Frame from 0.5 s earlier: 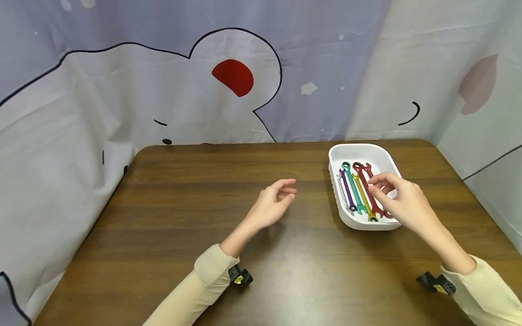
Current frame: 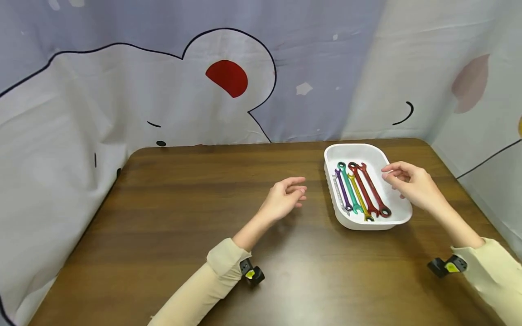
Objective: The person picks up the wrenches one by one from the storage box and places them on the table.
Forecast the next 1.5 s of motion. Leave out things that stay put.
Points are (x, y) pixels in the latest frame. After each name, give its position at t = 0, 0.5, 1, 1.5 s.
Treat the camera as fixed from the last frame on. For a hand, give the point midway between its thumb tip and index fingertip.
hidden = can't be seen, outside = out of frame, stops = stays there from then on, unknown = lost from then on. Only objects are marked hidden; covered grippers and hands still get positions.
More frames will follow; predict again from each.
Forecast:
left hand: (302, 182) (313, 180) (325, 183) (330, 185)
right hand: (380, 174) (385, 164) stops

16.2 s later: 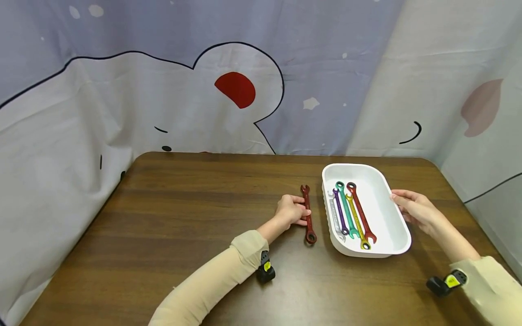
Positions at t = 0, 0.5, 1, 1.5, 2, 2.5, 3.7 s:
left hand: (306, 205) (306, 207) (305, 207) (304, 207) (299, 206) (303, 203) (334, 217)

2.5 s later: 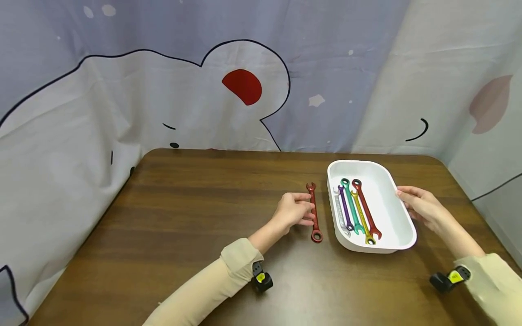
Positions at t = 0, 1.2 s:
left hand: (308, 199) (339, 212)

